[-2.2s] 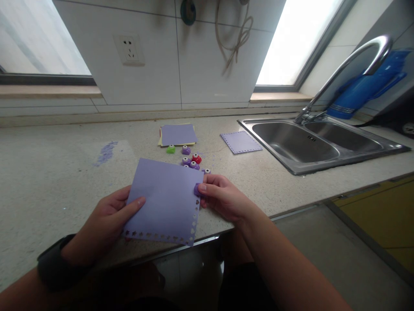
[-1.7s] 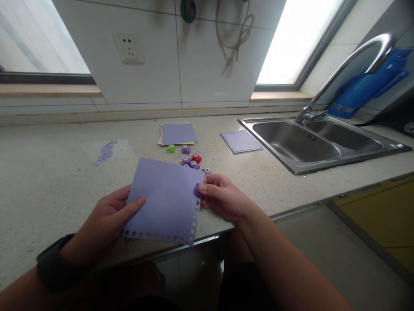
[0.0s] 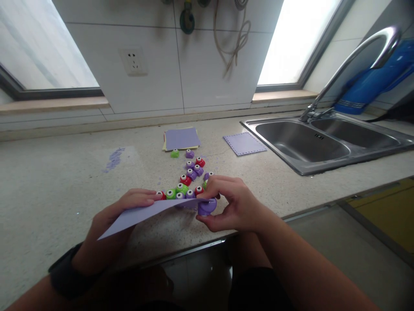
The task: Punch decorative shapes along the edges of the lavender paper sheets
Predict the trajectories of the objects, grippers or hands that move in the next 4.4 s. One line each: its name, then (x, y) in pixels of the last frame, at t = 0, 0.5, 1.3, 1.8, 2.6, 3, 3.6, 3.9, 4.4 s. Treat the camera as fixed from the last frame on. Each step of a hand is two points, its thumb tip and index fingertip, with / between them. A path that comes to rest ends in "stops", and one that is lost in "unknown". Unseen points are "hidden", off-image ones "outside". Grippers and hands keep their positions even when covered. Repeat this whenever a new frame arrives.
lavender paper sheet with punched edges: (157, 208) (156, 206) (165, 201) stops
purple craft punch: (206, 206) (206, 209) (208, 201) (219, 176) (210, 162) (211, 167) (208, 173) stops
left hand: (145, 216)/(153, 204) (147, 218)/(152, 206) (147, 207)/(143, 205) (146, 198)/(145, 191) (149, 195)/(149, 184) (149, 195)/(149, 184) (148, 194)/(149, 184) (148, 194)/(149, 184) (147, 199)/(148, 187)
right hand: (198, 221)/(204, 207) (199, 225)/(203, 212) (201, 217)/(214, 203) (213, 180)/(215, 176) (206, 156)/(205, 159) (209, 163)/(207, 164) (206, 167)/(208, 171) (206, 166)/(209, 173) (210, 166)/(209, 169)

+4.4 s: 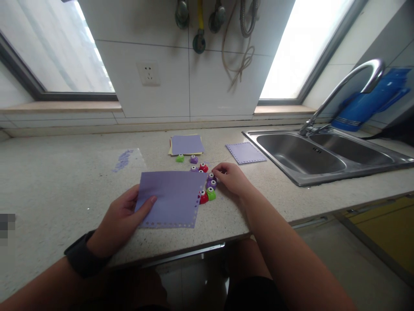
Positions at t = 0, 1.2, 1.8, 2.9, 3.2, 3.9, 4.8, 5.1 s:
lavender paper sheet with punched edges: (171, 199) (183, 216) (184, 217) (180, 214) (175, 204) (168, 195) stops
left hand: (156, 199)/(157, 187) (156, 221)/(170, 211) (156, 220)/(170, 210) (157, 217)/(168, 209) (150, 204)/(160, 195) (153, 193)/(154, 184) stops

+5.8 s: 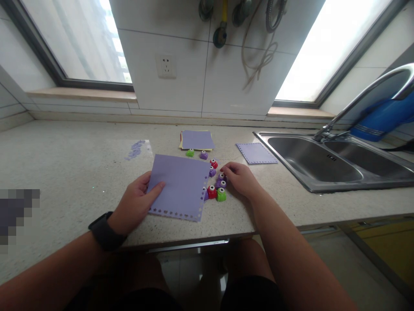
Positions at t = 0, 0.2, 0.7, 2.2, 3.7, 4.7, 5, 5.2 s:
lavender paper sheet with punched edges: (179, 186) (179, 185) (180, 185) (185, 208) (191, 165) stops
left hand: (167, 182)/(166, 175) (167, 182)/(167, 175) (166, 183)/(166, 175) (174, 196)/(180, 185) (173, 188)/(174, 191) stops
right hand: (223, 169)/(221, 175) (223, 169)/(221, 175) (223, 169)/(222, 175) (211, 186)/(208, 187) (215, 174)/(218, 176) stops

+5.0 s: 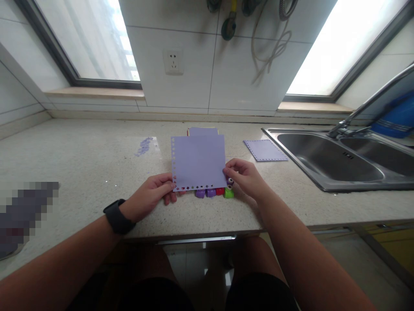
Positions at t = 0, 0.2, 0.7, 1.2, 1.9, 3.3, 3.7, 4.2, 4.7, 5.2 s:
lavender paper sheet with punched edges: (199, 162) (199, 163) (199, 163) (199, 163) (199, 163) (196, 166) (185, 171) (166, 155) (170, 158) (176, 161)
purple craft punch: (212, 162) (212, 162) (212, 162) (212, 162) (212, 162) (212, 162) (212, 162) (212, 162) (212, 161) (219, 149)
left hand: (178, 184)/(182, 187) (178, 184)/(182, 187) (178, 185)/(182, 188) (179, 185)/(182, 188) (179, 184)/(182, 188) (174, 182)/(180, 188) (179, 183)/(183, 182) (169, 170)/(170, 166) (170, 171)/(172, 167) (178, 177)/(179, 177)
right hand: (224, 170)/(226, 173) (223, 170)/(226, 173) (223, 170)/(226, 173) (223, 170)/(226, 173) (223, 170)/(227, 173) (222, 172)/(224, 175) (233, 157)/(230, 159) (224, 143)/(221, 145) (211, 162)/(210, 164) (219, 145)/(217, 150)

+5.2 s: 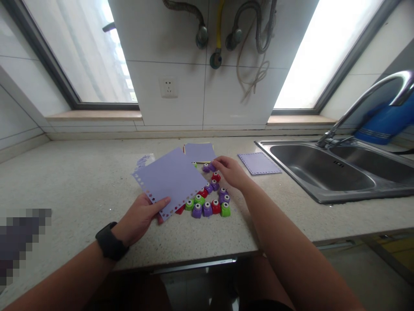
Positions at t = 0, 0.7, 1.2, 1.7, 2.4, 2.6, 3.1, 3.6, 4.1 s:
lavender paper sheet with punched edges: (171, 181) (172, 185) (173, 188) stops
purple craft punch: (213, 167) (232, 199) (229, 205) (228, 206) stops
left hand: (173, 198)/(174, 197) (177, 209)/(170, 212) (178, 210)/(176, 205) (178, 212)/(177, 206) (179, 212)/(176, 209) (178, 212)/(176, 208) (178, 212)/(176, 207) (179, 213)/(176, 210) (178, 214)/(174, 212)
right hand: (213, 162)/(211, 167) (233, 201)/(232, 192) (227, 214)/(229, 199) (224, 215)/(227, 199) (222, 219)/(227, 201) (221, 219)/(227, 202) (221, 221)/(228, 203) (221, 220)/(227, 203) (220, 218)/(224, 202)

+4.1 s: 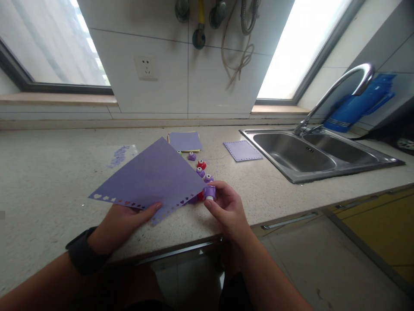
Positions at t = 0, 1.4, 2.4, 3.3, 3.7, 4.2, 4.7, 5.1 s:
lavender paper sheet with punched edges: (153, 179) (161, 188) (163, 194) (162, 195) stops
purple craft punch: (210, 193) (204, 194) (189, 166) stops
left hand: (161, 203)/(157, 201) (152, 209)/(157, 214) (156, 192)/(158, 189) stops
right hand: (204, 202)/(208, 187) (205, 192)/(198, 193) (189, 166)/(189, 168) (189, 165)/(190, 170) stops

